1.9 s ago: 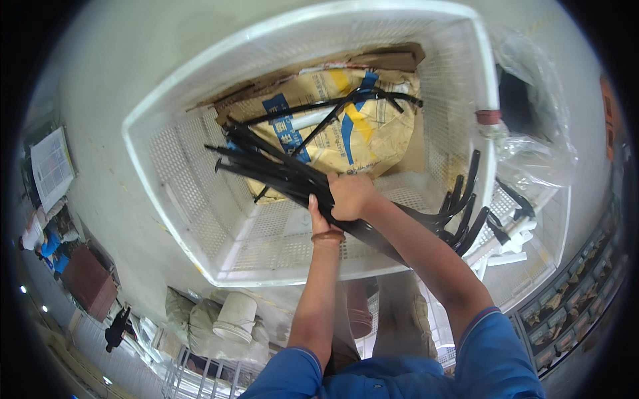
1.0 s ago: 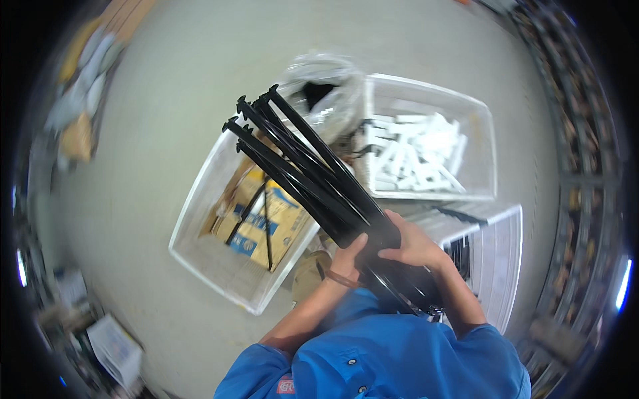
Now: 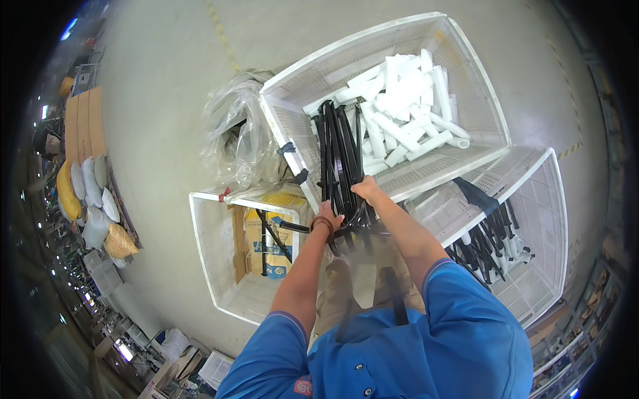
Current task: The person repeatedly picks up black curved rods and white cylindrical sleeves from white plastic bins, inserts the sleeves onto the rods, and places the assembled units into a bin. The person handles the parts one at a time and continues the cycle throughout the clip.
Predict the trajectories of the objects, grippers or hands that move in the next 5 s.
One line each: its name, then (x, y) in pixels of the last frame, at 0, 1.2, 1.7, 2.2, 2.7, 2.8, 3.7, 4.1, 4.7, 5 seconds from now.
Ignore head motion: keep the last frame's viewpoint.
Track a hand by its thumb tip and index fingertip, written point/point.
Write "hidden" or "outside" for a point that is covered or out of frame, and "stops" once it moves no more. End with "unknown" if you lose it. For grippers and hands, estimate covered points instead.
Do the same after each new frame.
bundle of black curved rods: (342, 175) (354, 217) stops
black curved rod: hidden outside (394, 322) (382, 310) (386, 309) (402, 305) (439, 393) (442, 390) (440, 391) (436, 398)
black foam grip tube: hidden hidden hidden hidden (406, 288) (427, 306) (459, 393) outside outside outside
left hand: (342, 216)/(328, 201) (405, 395)/(414, 396) (391, 327)/(394, 319) (384, 316)/(378, 307) (388, 308)/(384, 301) (397, 308)/(401, 301) (437, 397)/(446, 388) (441, 394)/(448, 386) (436, 395)/(444, 388) outside/(442, 394)
right hand: (353, 187)/(358, 184) outside (406, 344)/(411, 343) (409, 273)/(410, 270) (413, 283)/(412, 280) (424, 300)/(425, 296) (454, 390)/(463, 392) (450, 396)/outside outside/(456, 398) outside

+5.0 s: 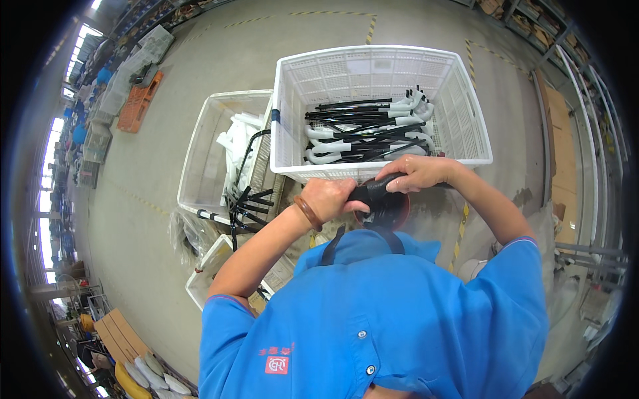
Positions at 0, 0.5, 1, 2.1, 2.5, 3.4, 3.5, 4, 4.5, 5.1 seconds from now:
black curved rod: (353, 195) (359, 184) (350, 156) (314, 243) (296, 259) (190, 260) (188, 259) (219, 282) (244, 286) (215, 270)
black foam grip tube: (399, 183) (411, 172) (491, 127) (339, 136) (313, 173) (187, 223) (179, 223) (200, 264) (231, 277) (202, 263)
white foam sleeve: hidden hidden hidden hidden hidden hidden hidden hidden (250, 164) (236, 167)
black curved rod: (249, 148) (249, 148) (249, 148) (249, 148) (249, 148) (249, 148) (248, 148) (246, 150) (251, 194) hidden
left hand: (363, 209)/(349, 184) (376, 202)/(363, 147) (331, 191)/(339, 173) (339, 236)/(336, 240) (324, 256)/(319, 249) (200, 242)/(205, 246) (199, 245)/(202, 249) (221, 273)/(224, 279) (249, 278)/(249, 282) (220, 262)/(219, 265)
right hand: (389, 189)/(381, 186) (369, 190)/(373, 172) (470, 122)/(472, 115) (322, 211)/(318, 207) (324, 186)/(324, 172) (193, 223)/(186, 220) (180, 218)/(171, 217) (253, 139)/(254, 138) (248, 164)/(252, 156) (237, 170)/(238, 166)

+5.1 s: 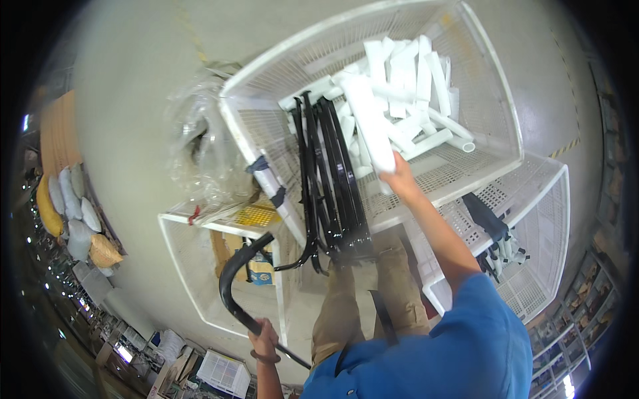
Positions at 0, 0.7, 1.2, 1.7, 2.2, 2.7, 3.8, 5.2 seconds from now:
black curved rod: (256, 327) (235, 371) (295, 397) outside outside (562, 358) (477, 271) hidden
black foam grip tube: (226, 279) (188, 325) (314, 379) hidden hidden hidden hidden hidden
white foam sleeve: (371, 130) (447, 240) (421, 327) (408, 386) (460, 382) hidden (466, 257) hidden
black curved rod: hidden hidden hidden hidden hidden hidden (357, 214) (383, 340)
left hand: (268, 321)/(266, 325) (248, 368)/(244, 366) (318, 392)/(309, 390) outside/(367, 395) outside (533, 394)/(548, 369) (322, 333)/(322, 328) (372, 346)/(380, 344)
right hand: (380, 172)/(383, 154) (486, 296)/(500, 292) (444, 363)/(450, 380) outside outside (504, 366)/(506, 357) (347, 245)/(348, 241) (407, 349)/(414, 346)

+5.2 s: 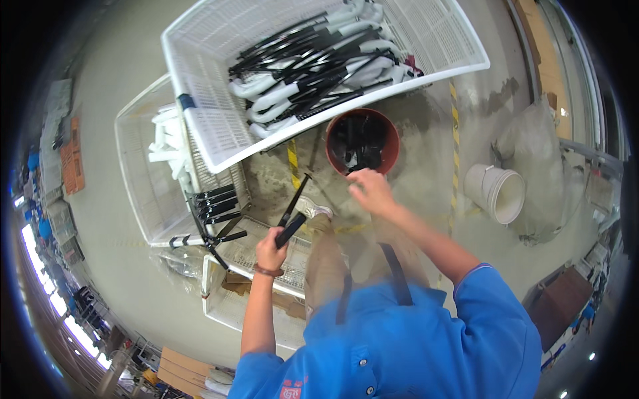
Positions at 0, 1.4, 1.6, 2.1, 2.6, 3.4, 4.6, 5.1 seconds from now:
black curved rod: (283, 224) (308, 179) (306, 188) (333, 218) (321, 209) (338, 199) (327, 221) (223, 303)
black foam grip tube: hidden (418, 120) (443, 119) (465, 119) (429, 117) (421, 93) (438, 162) (540, 168)
left hand: (288, 238)/(282, 230) (315, 184)/(303, 185) (321, 195)/(306, 194) (352, 230)/(330, 223) (341, 218)/(316, 217) (356, 203)/(327, 209) (330, 232)/(317, 210) (271, 323)/(261, 299)
right hand: (353, 192)/(353, 180) (404, 122)/(399, 115) (443, 116)/(429, 107) (464, 116)/(450, 105) (424, 118)/(404, 110) (359, 120)/(357, 119) (351, 209)/(347, 201) (447, 204)/(487, 145)

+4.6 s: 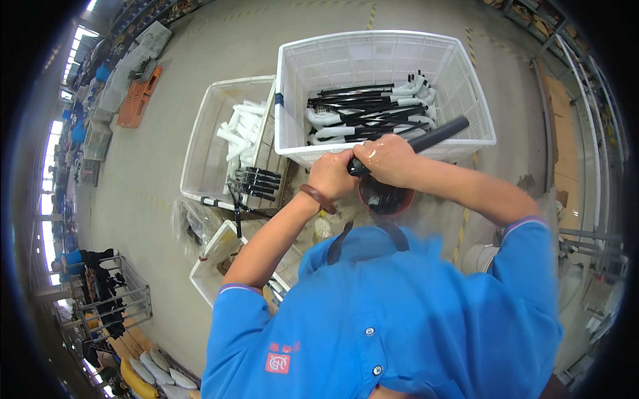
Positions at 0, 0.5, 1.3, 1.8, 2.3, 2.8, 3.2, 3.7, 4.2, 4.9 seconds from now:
black curved rod: (354, 167) (300, 149) (307, 213) (234, 256) (243, 288) (289, 305) (239, 273) (222, 251) (229, 255) (198, 236)
black foam grip tube: (417, 145) (429, 103) (320, 111) (210, 204) (207, 257) (257, 284) (213, 247) (194, 216) (199, 226) (171, 202)
white foam sleeve: hidden hidden hidden hidden (209, 147) (233, 155) (214, 146) (201, 140) (171, 181) (166, 164)
left hand: (353, 174)/(352, 158) (308, 180)/(309, 170) (315, 193)/(315, 202) (229, 237)/(232, 246) (231, 269)/(235, 274) (273, 275)/(272, 281) (229, 243)/(227, 247) (213, 228)/(212, 233) (219, 240)/(222, 245) (194, 220)/(195, 229)
right hand: (369, 160)/(369, 153) (399, 110)/(413, 100) (311, 182)/(306, 179) (270, 123)/(261, 117) (253, 165)/(251, 164) (253, 156)/(251, 149) (230, 160)/(230, 161) (201, 146)/(199, 152) (168, 196)/(174, 203) (169, 160)/(157, 163)

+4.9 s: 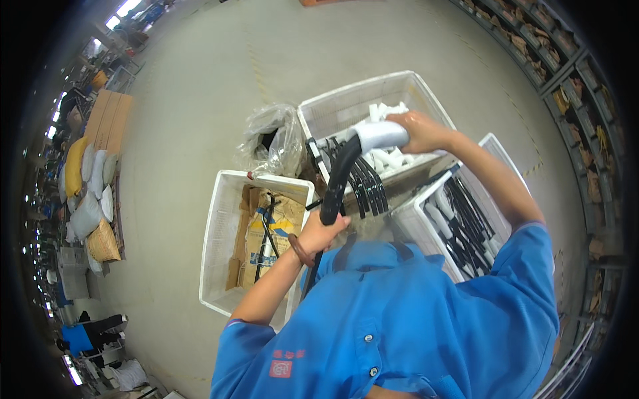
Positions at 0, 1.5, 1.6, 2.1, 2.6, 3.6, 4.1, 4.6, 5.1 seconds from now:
black curved rod: (326, 224) (491, 154) (510, 165) (478, 223) (468, 214) hidden hidden hidden hidden
white foam sleeve: (381, 135) (506, 108) (517, 129) (460, 188) (455, 185) hidden hidden hidden hidden
black curved rod: hidden hidden hidden hidden (371, 177) (472, 292) (395, 270) (381, 276) (386, 274)
left hand: (347, 217)/(337, 224) (517, 124)/(518, 135) (506, 149)/(505, 145) (313, 246)/(313, 249) (341, 267)/(342, 269) (429, 286)/(455, 257) (389, 276)/(385, 268) (384, 269)/(376, 268) (389, 267)/(384, 264)
right hand: (395, 144)/(382, 125) (450, 188)/(449, 185) (482, 206)/(481, 207) (484, 235)/(489, 232) (375, 190)/(379, 193) (477, 326)/(491, 320) (418, 303)/(423, 300) (410, 277)/(407, 279) (415, 292)/(413, 292)

